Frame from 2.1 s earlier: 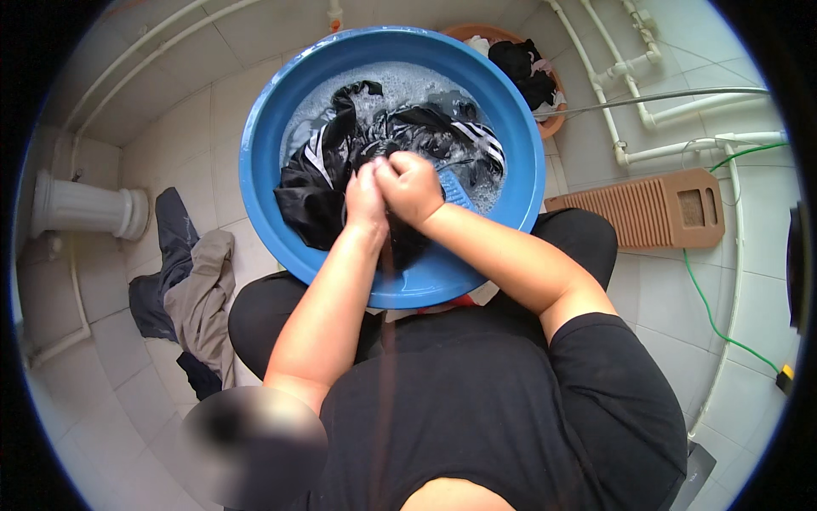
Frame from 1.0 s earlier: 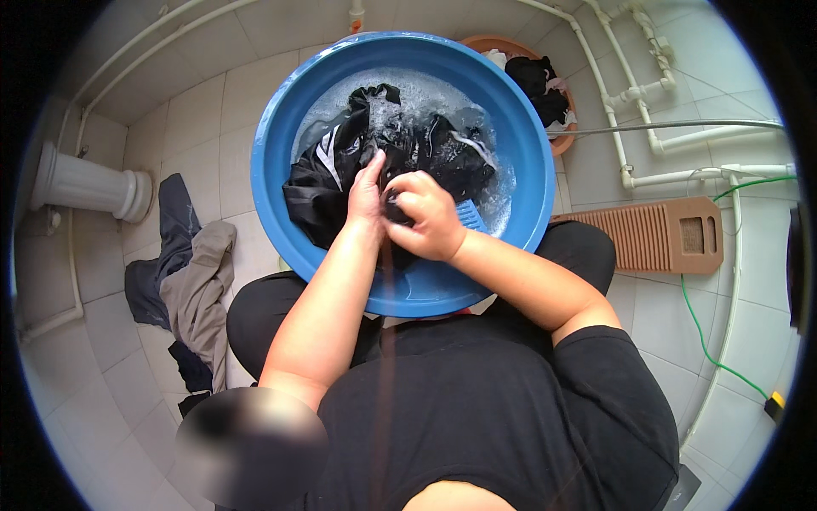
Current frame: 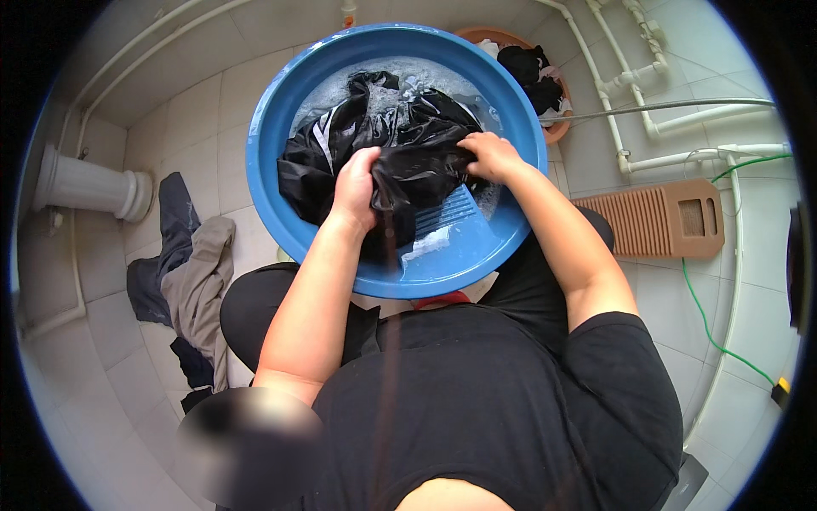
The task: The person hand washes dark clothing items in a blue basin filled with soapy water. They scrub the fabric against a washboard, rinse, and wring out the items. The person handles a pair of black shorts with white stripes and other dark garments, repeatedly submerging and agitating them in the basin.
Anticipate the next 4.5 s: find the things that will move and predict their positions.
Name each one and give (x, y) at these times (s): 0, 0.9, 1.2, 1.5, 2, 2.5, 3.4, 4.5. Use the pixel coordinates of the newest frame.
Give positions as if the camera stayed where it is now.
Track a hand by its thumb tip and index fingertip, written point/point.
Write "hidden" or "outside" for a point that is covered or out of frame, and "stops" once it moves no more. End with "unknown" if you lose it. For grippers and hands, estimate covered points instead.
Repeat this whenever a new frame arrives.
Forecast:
left hand: (377, 147)/(392, 149) (387, 143)/(398, 160) (384, 142)/(397, 152) (374, 151)/(391, 163) (370, 133)/(399, 140) (374, 148)/(380, 141) (374, 159)/(392, 168) (366, 159)/(383, 152)
right hand: (472, 167)/(461, 144) (382, 223)/(377, 196) (397, 149)/(403, 159) (380, 172)/(389, 179) (426, 125)/(436, 134) (428, 138)/(440, 135) (387, 162)/(395, 168) (351, 201)/(365, 198)

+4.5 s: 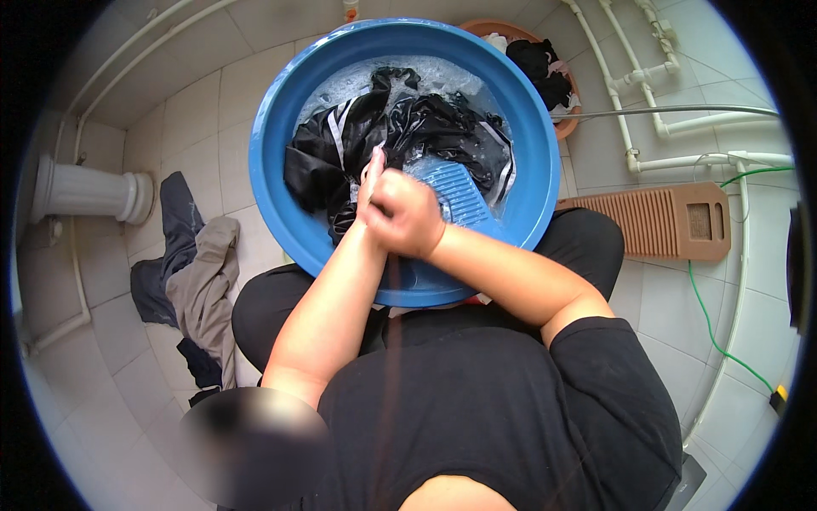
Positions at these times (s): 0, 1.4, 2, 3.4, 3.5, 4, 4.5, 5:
black shorts with white stripes: (393, 141) (392, 144) (401, 144) (415, 160) (405, 145) (408, 156) (412, 158) (410, 165)
left hand: (376, 161)/(394, 154) (394, 168)/(394, 152) (391, 149)/(404, 160) (370, 178)/(382, 141) (355, 144)/(382, 118) (406, 151)/(429, 154) (404, 172)/(420, 178) (455, 186)/(448, 178)
right hand: (363, 209)/(377, 205) (450, 137)/(463, 130) (392, 188)/(399, 181) (473, 188)/(459, 166) (460, 154)/(450, 139) (431, 160)/(444, 169) (415, 230)/(428, 230) (458, 141)/(449, 131)

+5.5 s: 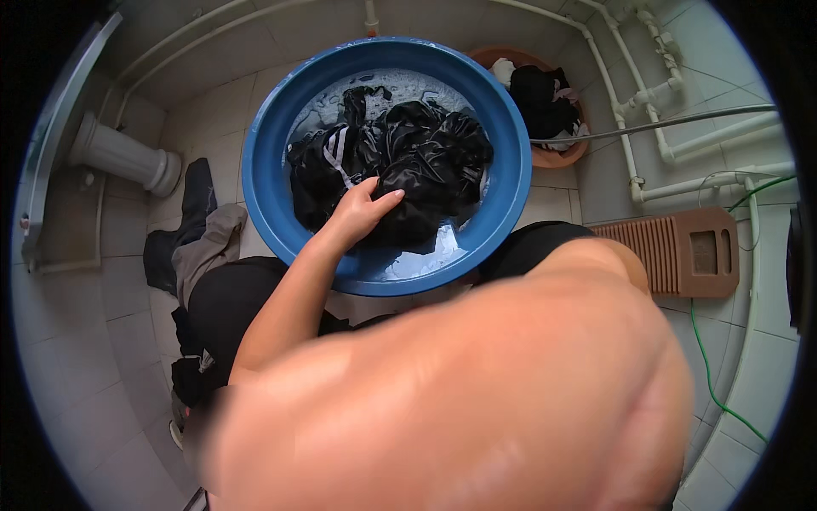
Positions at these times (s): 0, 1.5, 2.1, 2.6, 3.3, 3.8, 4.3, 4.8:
black shorts with white stripes: (393, 166) (249, 259) (249, 259) (249, 259) (382, 176) (396, 145) (381, 136) (379, 127)
left hand: (401, 193)/(397, 194) outside outside unknown
right hand: (616, 495)/outside (622, 188)/(596, 232) (568, 174)/(548, 221) (560, 171)/(541, 212) (420, 168)/(417, 153) (440, 92)/(445, 94) (405, 120)/(418, 114) (394, 132)/(398, 117)

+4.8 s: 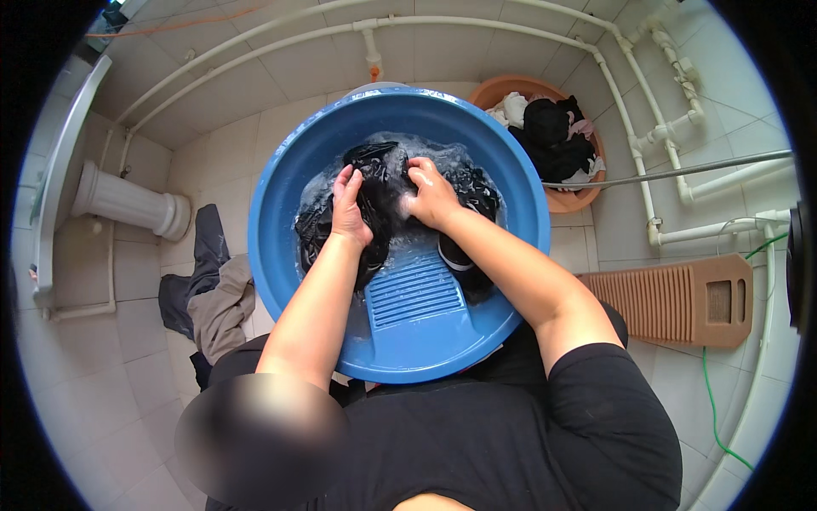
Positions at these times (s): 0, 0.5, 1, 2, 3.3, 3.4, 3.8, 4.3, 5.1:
black shorts with white stripes: (388, 202) (407, 226) (403, 251) (402, 245) (398, 258) (401, 257) (397, 271) (382, 268) (392, 277)
left hand: (359, 171)/(365, 167) (377, 221)/(396, 218) (411, 260)/(420, 264) (372, 236)/(391, 243) (372, 240)/(388, 248) (382, 243)/(397, 249) (413, 254)/(418, 252) (339, 220)/(347, 223) (404, 244)/(420, 250)
right hand: (404, 199)/(408, 181) (374, 229)/(388, 231) (419, 204)/(431, 208) (381, 271)/(390, 271) (372, 292)/(387, 290) (385, 260)/(398, 267) (399, 222)/(411, 232) (408, 248)/(402, 224) (393, 226)/(405, 236)

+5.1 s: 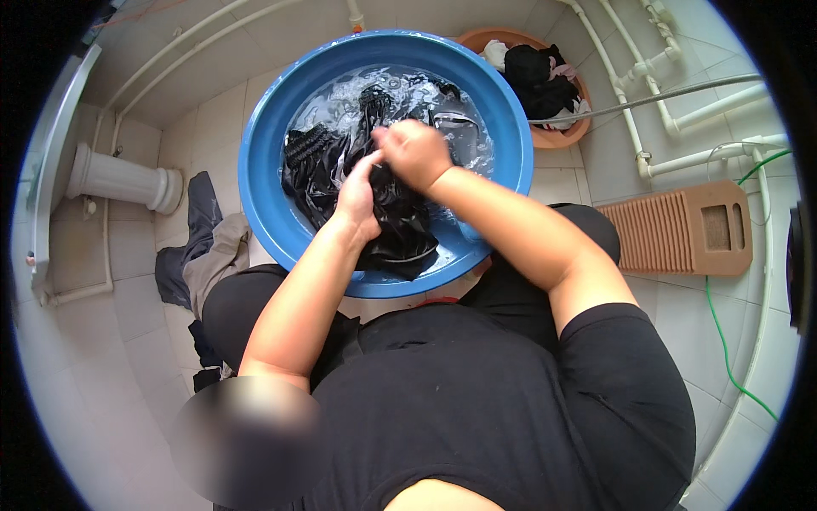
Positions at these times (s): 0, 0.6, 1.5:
left hand: (388, 156)/(404, 163) (380, 162)/(371, 157) (354, 158)/(376, 155)
right hand: (376, 139)/(389, 151) (451, 164)/(453, 161) (366, 183)/(365, 169)

